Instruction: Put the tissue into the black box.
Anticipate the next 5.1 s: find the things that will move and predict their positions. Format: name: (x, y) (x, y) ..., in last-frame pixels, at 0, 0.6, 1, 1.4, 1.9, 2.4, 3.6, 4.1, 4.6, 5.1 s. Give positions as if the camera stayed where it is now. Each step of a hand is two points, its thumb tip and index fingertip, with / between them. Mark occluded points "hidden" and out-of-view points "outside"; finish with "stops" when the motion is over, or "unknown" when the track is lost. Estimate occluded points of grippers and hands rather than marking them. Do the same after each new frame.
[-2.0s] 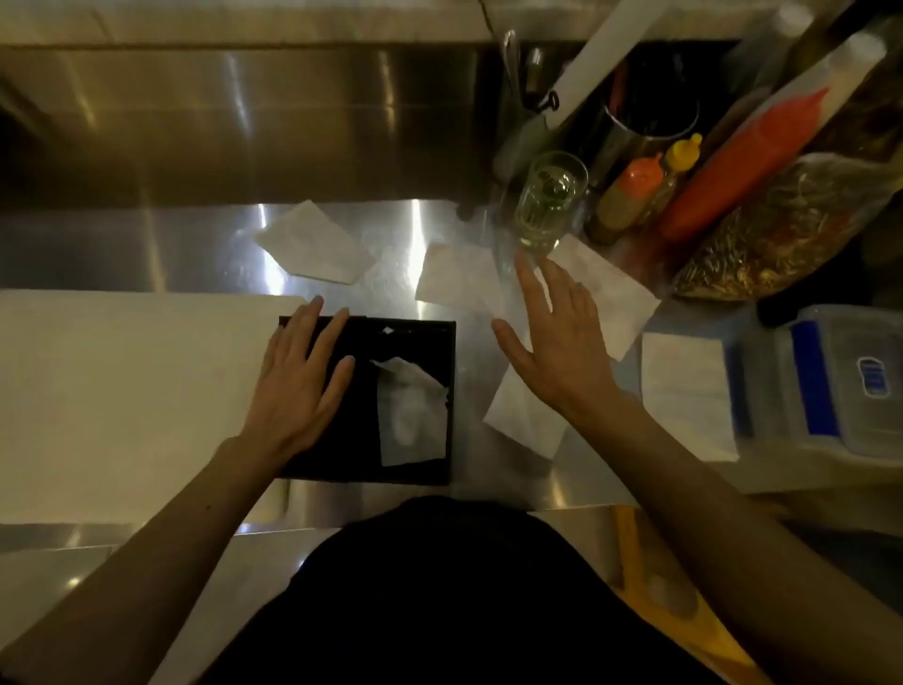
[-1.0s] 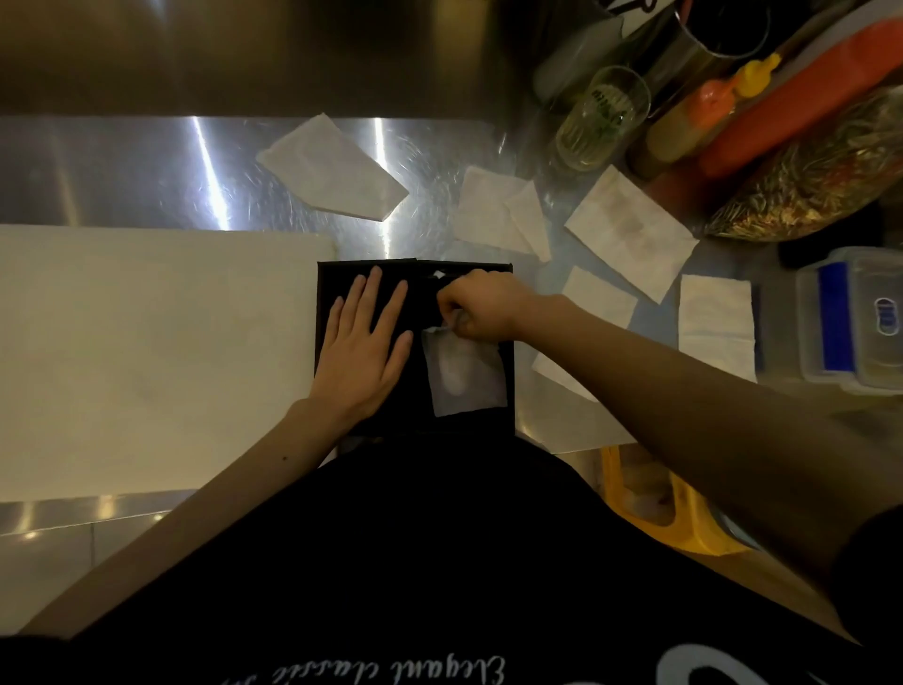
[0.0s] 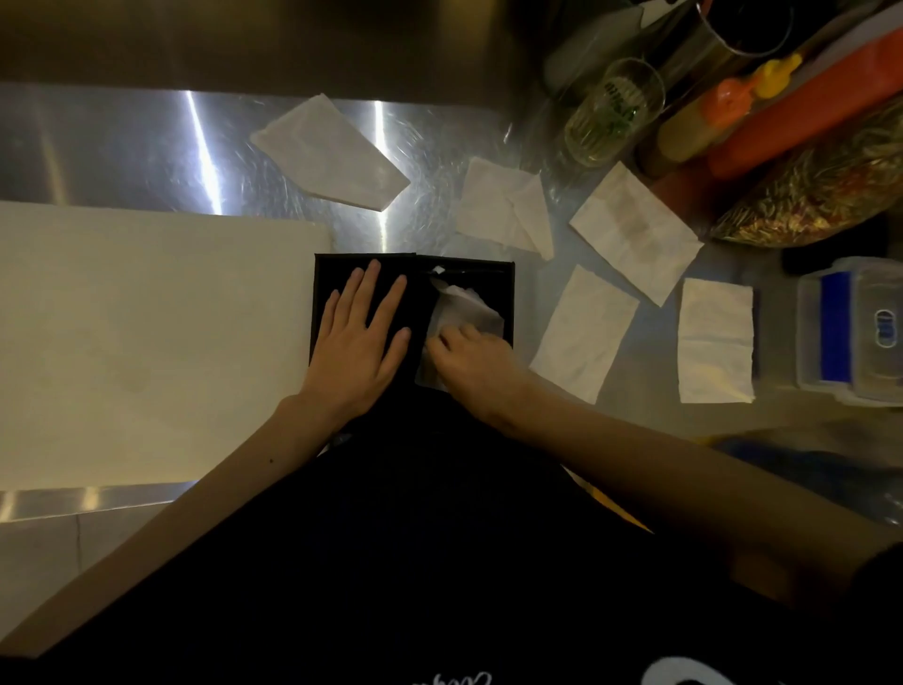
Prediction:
thin white tissue: (461, 325) (448, 354) (452, 362) (456, 356) (456, 356) (456, 356) hidden hidden hidden hidden
white tissue: (584, 333) (584, 333) (584, 333) (584, 333) (577, 337) (527, 352) (447, 340) (454, 352) stops
stained white tissue: (636, 232) (636, 232) (636, 232) (636, 232) (636, 232) (636, 232) (636, 232) (636, 232) (612, 222) (590, 236)
right hand: (448, 371)/(441, 346) (453, 354)/(437, 334) (455, 325)/(456, 297) (565, 320)/(574, 300) (593, 327)/(594, 330) (537, 339)/(543, 337) (438, 372)/(447, 323) (567, 296)/(580, 268) (651, 248)/(658, 230) (637, 230)/(634, 233)

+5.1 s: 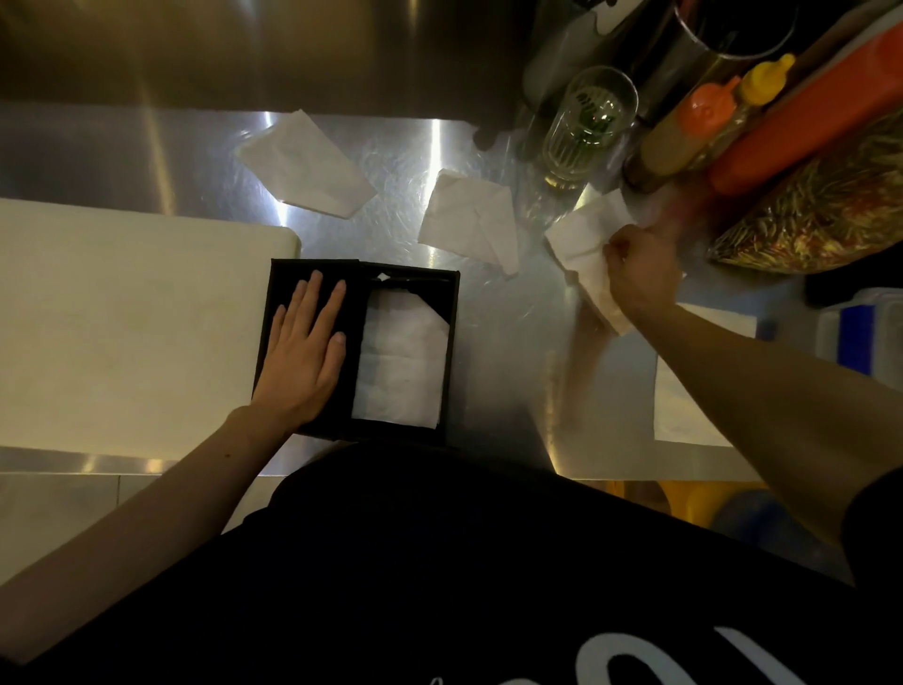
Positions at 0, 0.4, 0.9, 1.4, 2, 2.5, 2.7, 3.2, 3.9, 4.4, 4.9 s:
black box: (357, 350) (357, 350) (357, 350) (349, 349) (357, 347) (356, 348) (367, 348) (409, 356) (433, 362) (427, 368) (422, 368)
stained white tissue: (590, 251) (535, 290) (408, 336) (422, 331) (437, 328) (450, 348) (450, 348) (450, 348) (450, 348) (450, 348) hidden
rectangular white tissue: (696, 388) (696, 388) (696, 388) (696, 388) (696, 388) (696, 388) (696, 388) (702, 368) (668, 362) (505, 345) (469, 372)
left hand: (336, 332)/(336, 283) (338, 333)/(337, 283) (339, 332)/(339, 285) (334, 334)/(334, 286) (335, 334)/(335, 287) (333, 335)/(334, 287) (346, 339)/(344, 291) (391, 351)/(387, 302) (411, 357)/(404, 309) (411, 359)/(403, 310) (406, 365)/(401, 314)
right hand: (612, 245)/(613, 248) (547, 296)/(548, 295) (408, 332)/(414, 329) (368, 352)/(388, 309) (363, 374)/(382, 316) (404, 348)/(422, 299) (519, 343)/(542, 308) (702, 376)/(725, 374) (686, 367)/(684, 367) (520, 359)/(519, 362) (464, 367)/(481, 337)

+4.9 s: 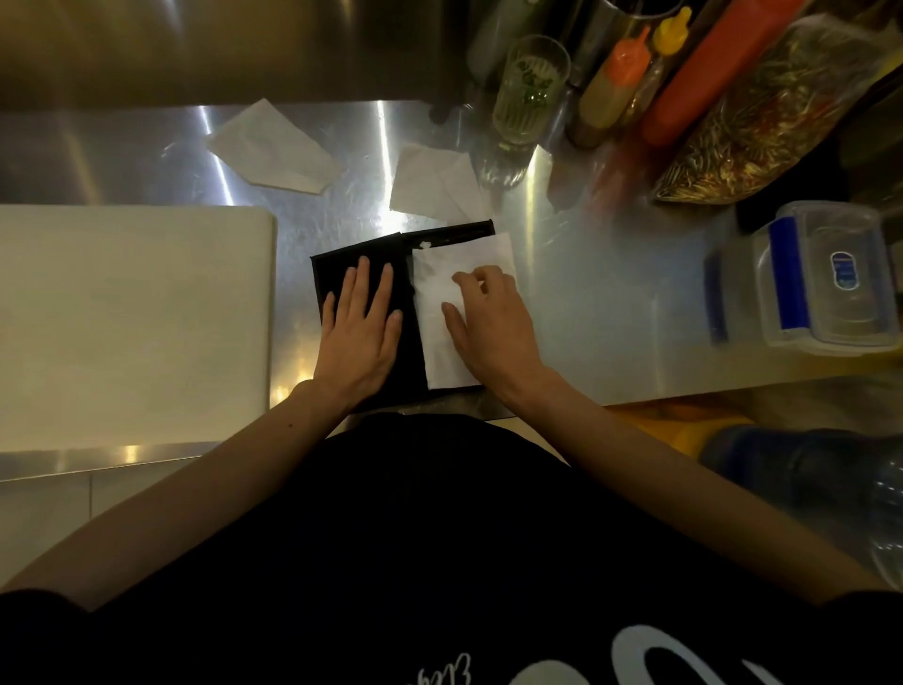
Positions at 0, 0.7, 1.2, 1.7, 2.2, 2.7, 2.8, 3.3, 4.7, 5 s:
rectangular white tissue: (454, 308) (460, 305) (455, 316) (463, 346) (463, 346) (463, 346) (463, 346) (463, 346) (463, 346) hidden
folded white tissue: (439, 184) (439, 184) (439, 184) (439, 184) (424, 183) (428, 190) (424, 191) (431, 189) (439, 261) (447, 296)
right hand: (449, 304)/(461, 277) (428, 325)/(441, 281) (437, 320)/(446, 274) (443, 224)/(443, 201) (443, 181)/(449, 164) (455, 173)/(451, 179) (458, 171)/(456, 174) (472, 152)/(471, 151) (461, 272)/(460, 275) (454, 305)/(468, 289)

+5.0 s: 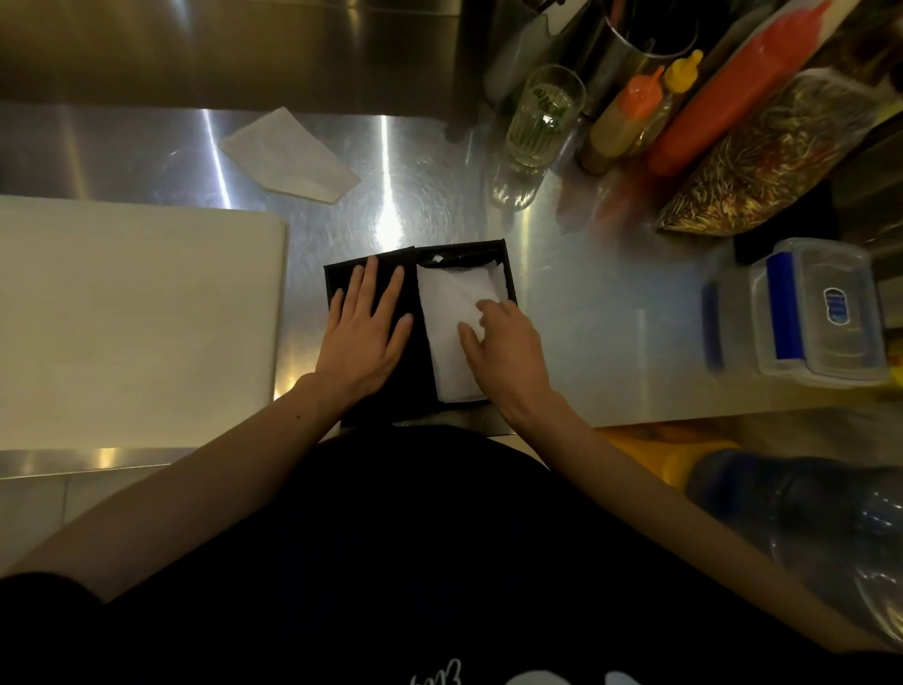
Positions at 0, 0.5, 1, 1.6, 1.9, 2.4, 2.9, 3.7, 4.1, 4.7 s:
black box: (422, 333) (422, 333) (422, 333) (431, 340) (431, 340) (431, 340) (431, 340) (422, 317) stops
folded white tissue: (457, 311) (463, 313) (468, 331) (468, 331) (468, 331) (468, 331) (468, 331) hidden hidden hidden
pentagon-shaped white tissue: (288, 158) (288, 158) (288, 158) (288, 158) (288, 158) (270, 151) (287, 150) (474, 281) (461, 295) (462, 301)
left hand: (405, 315)/(395, 270) (405, 315)/(395, 269) (401, 319)/(390, 272) (397, 311)/(386, 268) (395, 289)/(385, 248) stops
right hand: (465, 321)/(478, 306) (440, 341)/(446, 298) (448, 286)/(454, 248) (354, 175)/(358, 152) (323, 155)/(331, 141) (282, 149)/(298, 136) (313, 140)/(316, 147) (482, 281)/(479, 283) (466, 312)/(469, 298) (432, 332)/(441, 284)

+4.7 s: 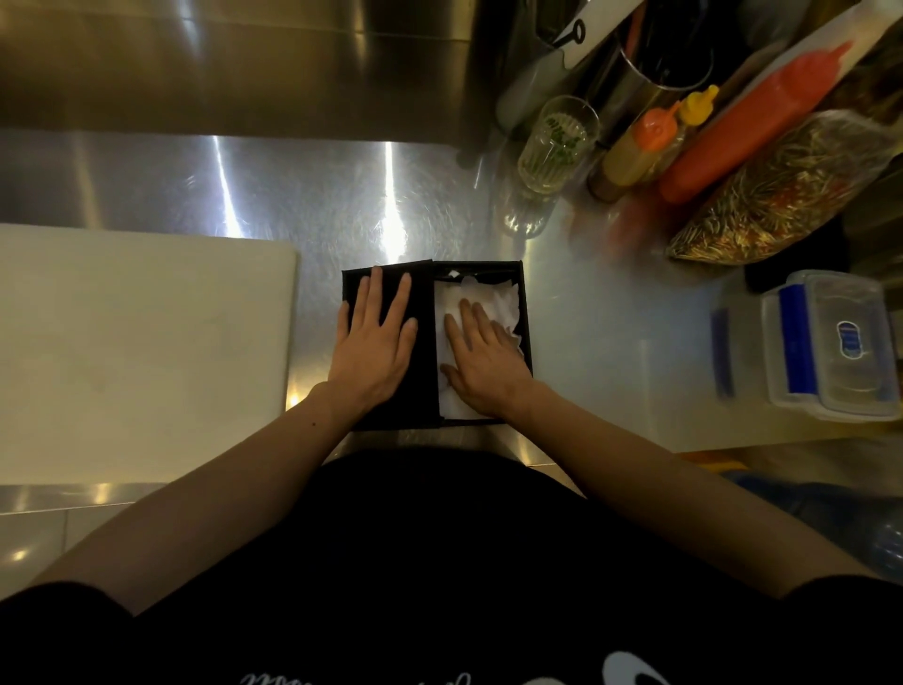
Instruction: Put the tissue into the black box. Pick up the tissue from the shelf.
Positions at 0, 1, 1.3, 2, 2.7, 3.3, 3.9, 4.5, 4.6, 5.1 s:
black box: (433, 345) (433, 343) (433, 343) (441, 364) stops
pentagon-shaped white tissue: (474, 332) (481, 357) stops
left hand: (408, 320)/(401, 277) (410, 332)/(353, 282) (403, 331)/(350, 290) (388, 426)/(324, 403) outside outside unknown
right hand: (443, 363)/(453, 314) (511, 328)/(516, 315) (518, 332)/(509, 331) (466, 355)/(454, 305) outside unknown

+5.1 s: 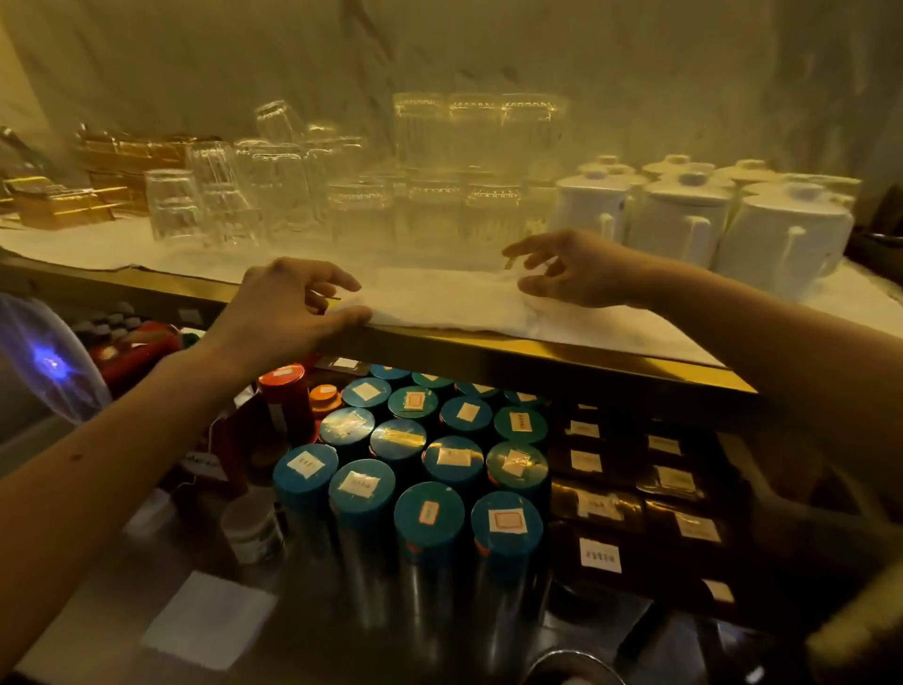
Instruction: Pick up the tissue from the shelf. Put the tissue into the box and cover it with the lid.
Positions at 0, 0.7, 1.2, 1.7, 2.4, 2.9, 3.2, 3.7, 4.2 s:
large white tissue: (443, 299) (448, 298) (446, 293) (381, 275) outside hidden hidden hidden hidden
left hand: (370, 309)/(360, 283) (360, 308)/(371, 288) (356, 292)/(358, 275) (249, 279)/(251, 255) unknown
right hand: (522, 282)/(503, 254) (517, 292)/(495, 277) (520, 280)/(506, 273) (454, 251)/(444, 240) outside unknown

